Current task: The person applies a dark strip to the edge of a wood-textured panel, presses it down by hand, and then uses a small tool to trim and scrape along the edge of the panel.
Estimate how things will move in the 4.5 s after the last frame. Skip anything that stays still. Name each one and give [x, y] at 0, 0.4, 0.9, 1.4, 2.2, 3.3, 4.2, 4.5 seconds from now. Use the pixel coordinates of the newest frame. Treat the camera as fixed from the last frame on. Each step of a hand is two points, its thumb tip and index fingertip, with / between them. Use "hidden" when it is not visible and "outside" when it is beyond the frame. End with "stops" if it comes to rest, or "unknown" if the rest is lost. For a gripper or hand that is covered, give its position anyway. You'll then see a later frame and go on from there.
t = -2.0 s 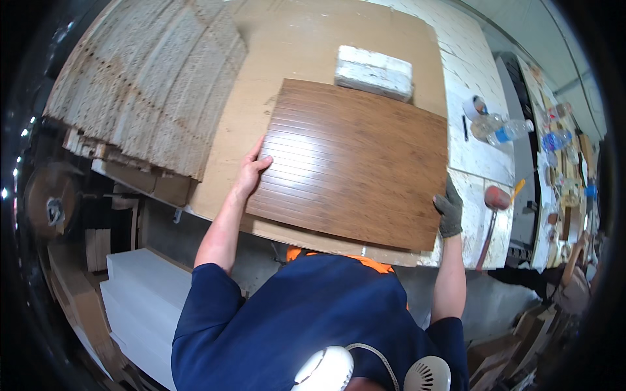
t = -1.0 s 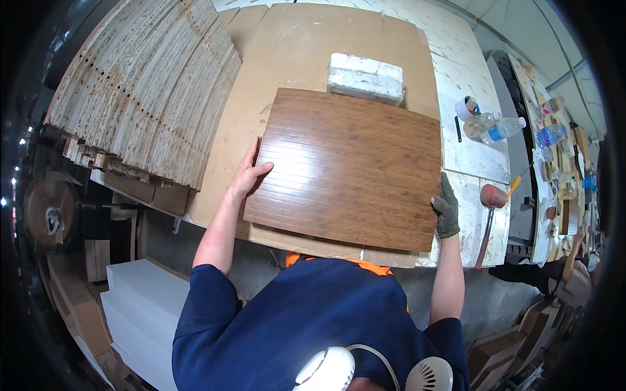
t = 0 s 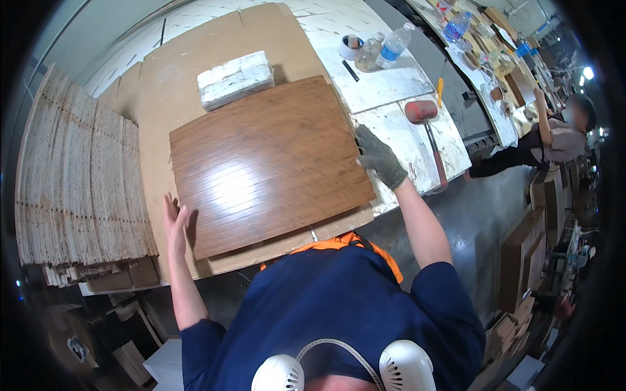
left hand: [187, 208]/[167, 194] [216, 259]/[183, 232] [217, 259]/[187, 234] [218, 257]/[186, 232] [218, 257]/[188, 237] stops
right hand: [358, 160]/[359, 129] [355, 215]/[368, 172] [351, 210]/[362, 169] [351, 209]/[362, 168] [351, 210]/[363, 175] stops

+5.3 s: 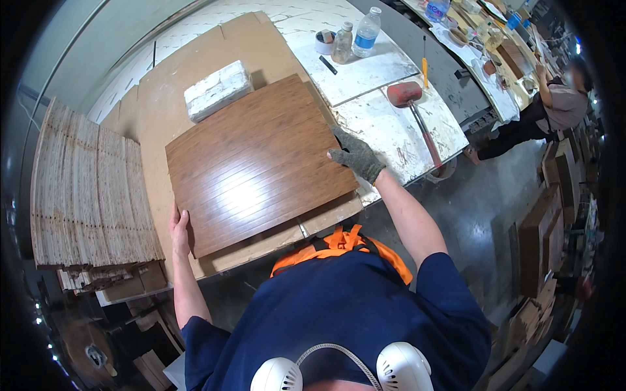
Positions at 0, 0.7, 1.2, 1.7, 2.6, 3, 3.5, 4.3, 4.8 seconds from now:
dark flat metal blade: [328, 65] [328, 65] [328, 65] [328, 65] [328, 65] [328, 65] [328, 65] [328, 65] [308, 79]
brown wood-textured panel: [258, 165] [258, 165] [258, 166] [263, 163] [261, 164] [261, 165] [260, 164] [246, 175] [246, 175]
left hand: [185, 210]/[179, 196] [186, 212]/[181, 196] [186, 211]/[181, 196] [198, 251]/[181, 235] [213, 256]/[192, 242] [213, 257]/[194, 243] [213, 255]/[194, 243] [240, 322]/[226, 340] [329, 326]/[324, 345]
right hand: [329, 154]/[334, 130] [326, 156]/[332, 127] [326, 156]/[331, 127] [355, 211]/[357, 160] [350, 199]/[358, 174] [352, 197]/[358, 176] [354, 197]/[358, 175] [317, 83]/[309, 66] [333, 60]/[332, 57]

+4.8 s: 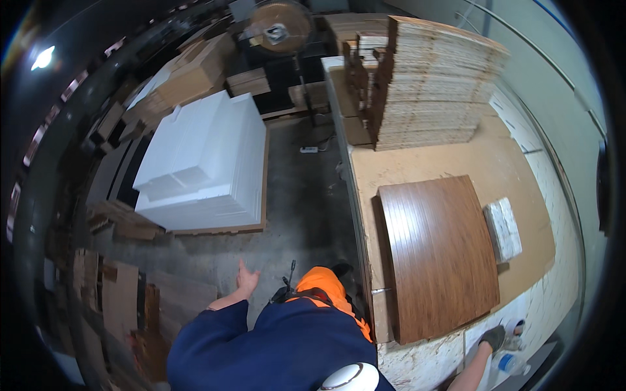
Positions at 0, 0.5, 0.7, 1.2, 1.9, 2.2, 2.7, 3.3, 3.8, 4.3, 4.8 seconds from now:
dark flat metal blade: [495, 311] [487, 296] [414, 289] [398, 295] [434, 263] [426, 255] stops
brown wood-textured panel: [438, 256] [438, 256] [438, 256] [438, 256] [439, 232] [438, 233] [439, 237] [440, 240] [439, 239] [440, 240] [431, 257]
left hand: [259, 274]/[240, 261] [319, 240]/[316, 229] [385, 281]/[394, 268] [393, 293]/[394, 289] [373, 220]/[384, 195] [371, 218]/[384, 200] [371, 216]/[383, 198] [371, 215]/[383, 197] [370, 216]/[382, 197] [371, 214]/[383, 196] [361, 207]/[371, 197]
right hand: [495, 331]/[497, 331] [479, 308]/[490, 297] [415, 301]/[424, 290] [382, 298]/[391, 284] [428, 271]/[437, 267] [425, 267]/[433, 263] [421, 268]/[429, 263] [419, 267]/[427, 263] [419, 267]/[427, 262] [427, 277]/[442, 272] [375, 351]/[402, 365]

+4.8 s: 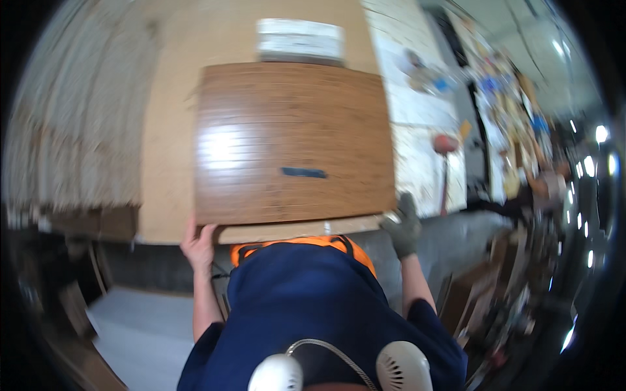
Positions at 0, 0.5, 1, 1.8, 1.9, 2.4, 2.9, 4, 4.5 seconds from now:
left hand: [212, 225]/[199, 208] [203, 223]/[190, 206] [206, 222]/[191, 205] [207, 219]/[184, 188] [196, 194]/[180, 171] [202, 141]/[202, 127] [197, 141]/[196, 127] [202, 143]/[200, 130] [204, 143]/[198, 126]
right hand: [384, 222]/[406, 196] [373, 215]/[390, 195] [375, 217]/[390, 195] [404, 202]/[413, 180] [416, 189]/[418, 169] [384, 155]/[392, 135] [377, 156]/[390, 135] [385, 157]/[391, 132] [384, 158]/[390, 132]

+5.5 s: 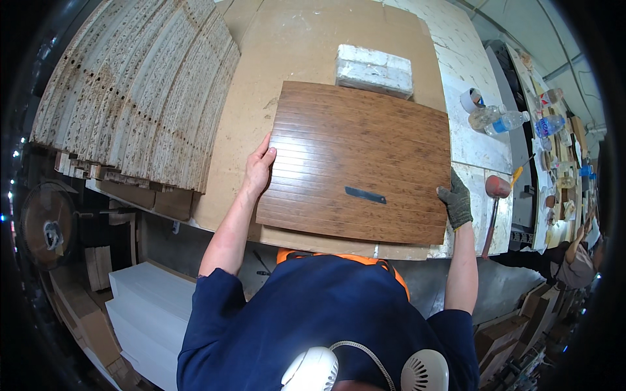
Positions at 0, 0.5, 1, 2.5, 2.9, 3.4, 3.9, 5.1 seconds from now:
left hand: [276, 149]/[272, 133] [281, 148]/[275, 128] [281, 147]/[276, 128] [260, 225]/[247, 198] [265, 224]/[252, 199] [279, 226]/[261, 204] [288, 228]/[263, 197] [286, 231]/[262, 195]
right hand: [437, 192]/[447, 167] [438, 193]/[447, 161] [437, 192]/[447, 161] [418, 243]/[432, 224] [421, 243]/[433, 228] [426, 242]/[438, 228] [425, 243]/[440, 226] [422, 242]/[445, 221]

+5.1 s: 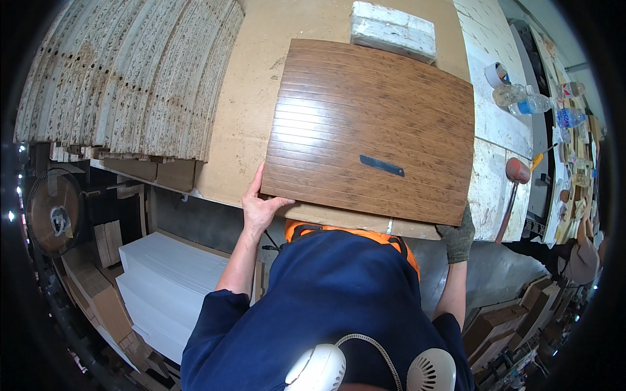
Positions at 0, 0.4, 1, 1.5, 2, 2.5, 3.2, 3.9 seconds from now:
left hand: [295, 201]/[269, 162] [291, 200]/[266, 166] [286, 199]/[265, 168] [288, 199]/[267, 169] [276, 198]/[261, 177] [277, 196]/[262, 176] [264, 195]/[252, 175] [269, 194]/[256, 172]
right hand: [438, 220]/[462, 200] [437, 221]/[462, 202] [439, 221]/[463, 200] [440, 222]/[463, 201] [440, 223]/[457, 209] stops

